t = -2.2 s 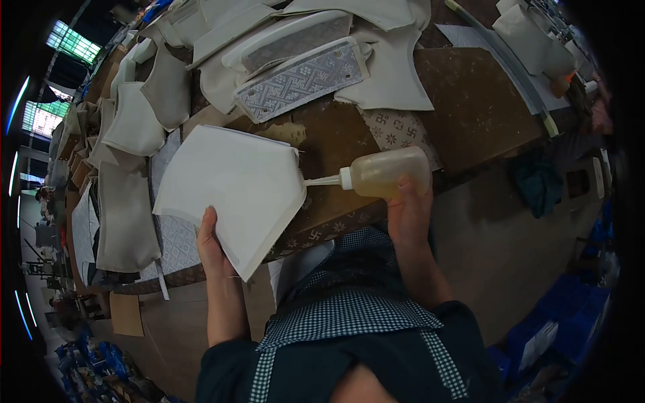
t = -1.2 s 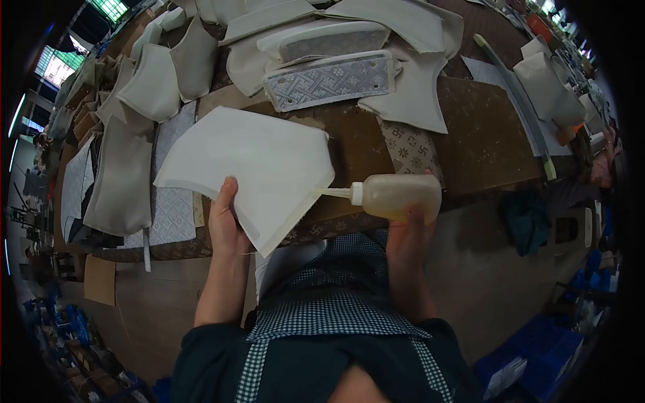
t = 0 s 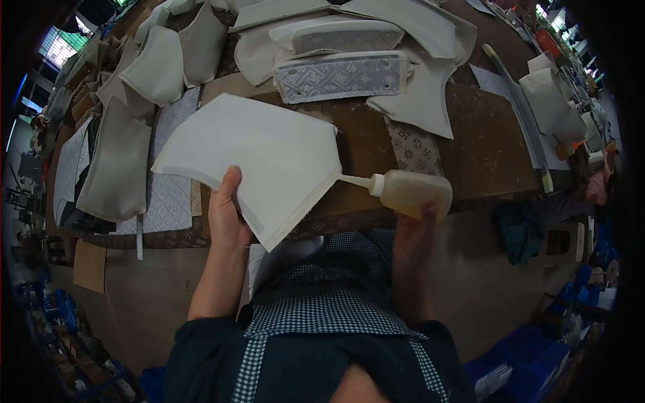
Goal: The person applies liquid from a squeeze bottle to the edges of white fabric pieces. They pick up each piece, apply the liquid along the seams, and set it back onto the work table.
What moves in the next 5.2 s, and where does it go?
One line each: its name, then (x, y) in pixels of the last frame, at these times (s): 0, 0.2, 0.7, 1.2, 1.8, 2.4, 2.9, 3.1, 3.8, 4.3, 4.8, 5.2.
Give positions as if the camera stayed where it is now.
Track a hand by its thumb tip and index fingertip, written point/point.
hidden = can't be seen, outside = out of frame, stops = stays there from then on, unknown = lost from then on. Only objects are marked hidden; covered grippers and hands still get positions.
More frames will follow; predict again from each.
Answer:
squeeze bottle of yellow glue: (414, 193) (407, 203) (374, 231) (408, 204) (421, 206) (461, 194) (485, 105) (477, 103) (468, 96) (446, 132) (428, 166) (399, 179)
white sewn fabric piece: (254, 160) (255, 160) (255, 160) (255, 162) (277, 135) (280, 136) (289, 129) (289, 131) (288, 134) (284, 134) (273, 139) (276, 135)
left hand: (232, 168)/(240, 160) (235, 167)/(242, 159) (235, 169)/(241, 160) (233, 174)/(239, 163) (225, 176)/(209, 142) (287, 105)/(297, 89) (301, 93)/(317, 72) (300, 94)/(318, 72) (297, 95)/(317, 71) (295, 93)/(310, 69) (285, 90)/(290, 68) (270, 91)/(266, 78)
right hand: (427, 203)/(431, 181) (422, 213)/(427, 185) (391, 240)/(396, 198) (421, 212)/(421, 193) (441, 215)/(435, 186) (482, 210)/(487, 169) (501, 113)/(527, 83) (493, 108)/(522, 78) (480, 99)/(513, 66) (452, 139)/(487, 99) (422, 179)/(472, 144) (377, 191)/(440, 174)

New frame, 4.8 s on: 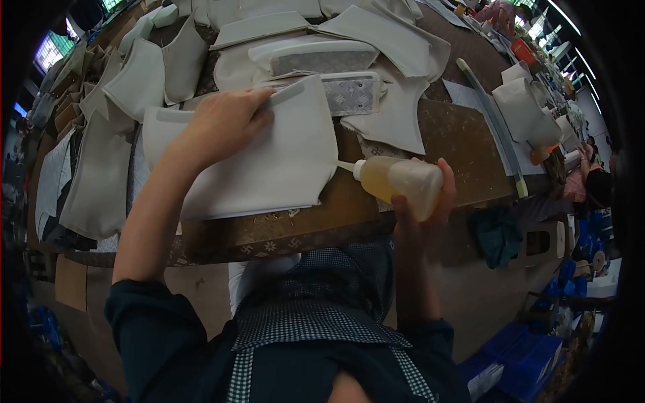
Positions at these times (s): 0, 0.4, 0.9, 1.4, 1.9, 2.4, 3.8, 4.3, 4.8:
squeeze bottle of yellow glue: (399, 183) (371, 197) (367, 212) (383, 203) (388, 199) (411, 203) (438, 210) (453, 237) (438, 223)
white sewn fabric piece: (252, 161) (248, 158) (246, 156) (249, 156) (246, 159) (217, 172) (133, 165) stops
white sewn fabric piece: (298, 45) (298, 45) (298, 45) (298, 45) (298, 45) (298, 45) (298, 45) (282, 38) (250, 138)
left hand: (264, 114)/(268, 92) (249, 114)/(245, 100) (246, 113)/(240, 100) (250, 116)/(243, 97) (249, 122)/(246, 97) (195, 144)/(191, 131) (308, 56)/(306, 47) outside (221, 226)/(223, 209)
right hand: (394, 196)/(441, 160) (352, 208)/(411, 190) (348, 222)/(405, 207) (367, 215)/(422, 190) (378, 211)/(424, 186) (430, 217)/(437, 186) (454, 222)/(452, 198) (471, 253)/(470, 223) (460, 236)/(455, 205)

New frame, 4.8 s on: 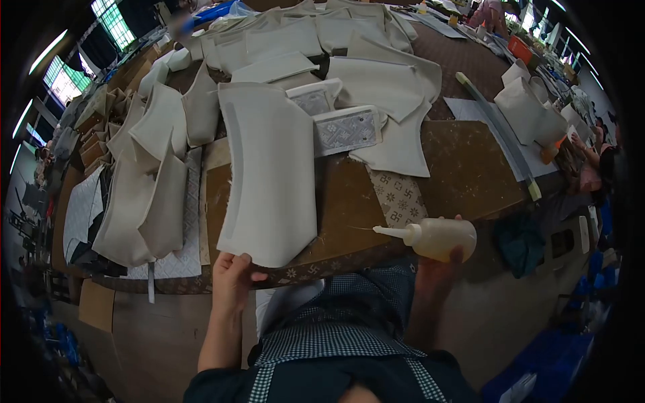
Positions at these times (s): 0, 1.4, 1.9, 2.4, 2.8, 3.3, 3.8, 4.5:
squeeze bottle of yellow glue: (442, 239) (394, 216) (390, 194) (390, 195) (399, 216) (398, 232) (389, 244) (360, 272)
white sewn fabric piece: (268, 176) (261, 232) (257, 235) (256, 237) (258, 234) (264, 227) (265, 224) (268, 222)
left hand: (244, 254)/(246, 240) (255, 257)/(259, 249) (255, 256)/(260, 250) (253, 256)/(259, 250) (250, 254)/(258, 248) (250, 248)/(257, 241) stops
right hand: (463, 248)/(459, 220) (393, 225)/(422, 195) (383, 205)/(408, 168) (390, 203)/(406, 169) (406, 222)/(422, 194) (408, 236)/(419, 213) (401, 249)/(408, 224) (373, 276)/(377, 244)

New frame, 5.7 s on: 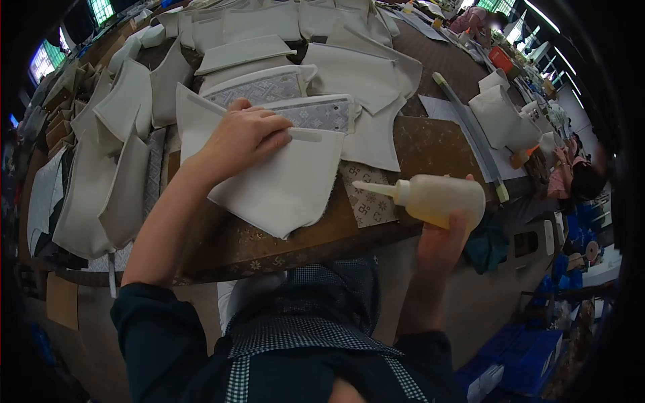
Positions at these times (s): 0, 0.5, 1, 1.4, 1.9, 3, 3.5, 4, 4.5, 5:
squeeze bottle of yellow glue: (443, 200) (434, 148) (413, 172) (403, 189) (370, 232) (374, 238) (427, 164) (417, 179) (405, 228) (409, 229)
white sewn fabric piece: (272, 173) (273, 172) (265, 174) (258, 175) (248, 186) (261, 186) (268, 192) (265, 194) (252, 193) (206, 166)
left hand: (284, 138)/(285, 129) (292, 135)/(294, 126) (287, 136)/(284, 129) (281, 134)/(277, 130) (263, 132)/(256, 133) (273, 140)/(271, 132) (277, 152)/(280, 140) (277, 153)/(278, 142) (220, 161)/(242, 124) (171, 170)/(179, 175)
right hand: (459, 212)/(466, 179) (441, 153)/(471, 125) (424, 177)/(451, 145) (411, 196)/(439, 162) (352, 245)/(411, 223) (385, 245)/(407, 214) (442, 171)/(454, 141) (432, 183)/(440, 151) (424, 233)/(418, 198) (431, 238)/(422, 200)

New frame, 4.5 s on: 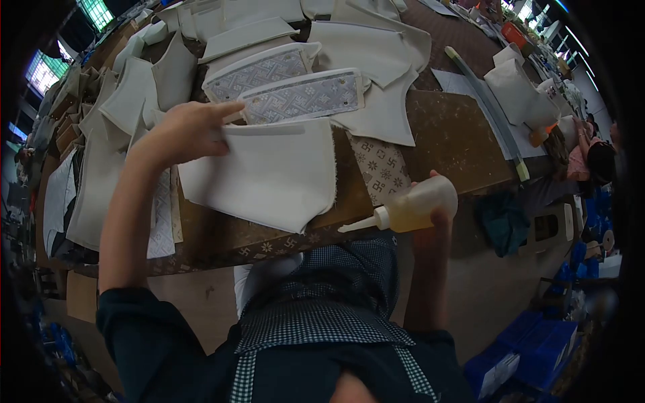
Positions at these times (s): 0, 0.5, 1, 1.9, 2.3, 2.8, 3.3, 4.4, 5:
squeeze bottle of yellow glue: (419, 206) (424, 206) (370, 196) (363, 201) (363, 218) (355, 238) (335, 257) (401, 223) (443, 168)
white sewn fabric piece: (257, 173) (208, 149) (223, 205) (222, 205) (222, 203) (221, 206) (218, 202) (228, 176) (256, 186)
left hand: (222, 142)/(243, 104) (171, 156)/(182, 160) (201, 221)/(207, 211) (203, 223)/(210, 214) (202, 222)/(209, 214) (199, 223)/(210, 214) (198, 217)/(208, 207) (194, 208)/(197, 181) (259, 147)/(277, 135)
right hand: (439, 210)/(433, 174) (447, 216)/(438, 175) (375, 205)/(408, 167) (373, 207)/(390, 171) (374, 224)/(381, 195) (366, 245)/(383, 207) (345, 265)/(363, 221) (421, 232)/(416, 199) (460, 181)/(477, 138)

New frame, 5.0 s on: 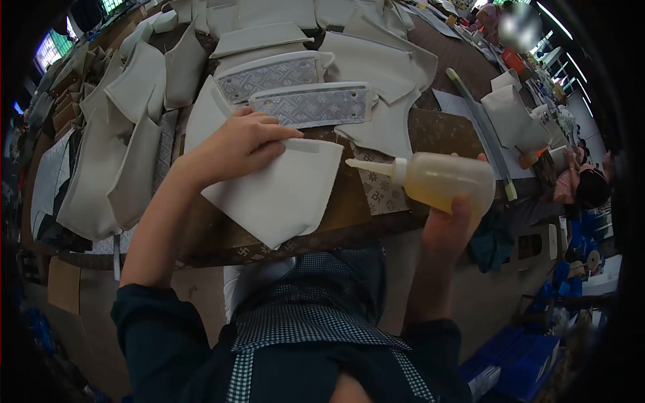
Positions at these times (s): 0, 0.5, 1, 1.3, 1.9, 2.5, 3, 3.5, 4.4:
squeeze bottle of yellow glue: (447, 182) (423, 161) (409, 183) (405, 197) (395, 238) (373, 254) (358, 256) (361, 243) (412, 223)
white sewn fabric piece: (270, 185) (268, 186) (268, 185) (269, 184) (270, 181) (267, 173) (268, 174) (252, 191) (157, 152)
left hand: (278, 148)/(296, 138) (273, 150)/(289, 141) (275, 146)/(289, 137) (276, 144)/(287, 134) (279, 139)/(290, 128) (284, 128)/(291, 120) (283, 131)/(289, 122) (266, 150)/(277, 128) (144, 119)/(138, 115)
right hand: (464, 194)/(477, 158) (435, 167)/(463, 130) (423, 188)/(447, 148) (421, 203)/(438, 163) (399, 257)/(441, 208) (355, 266)/(417, 236) (348, 272)/(397, 239) (371, 249)/(387, 219) (432, 231)/(426, 205)

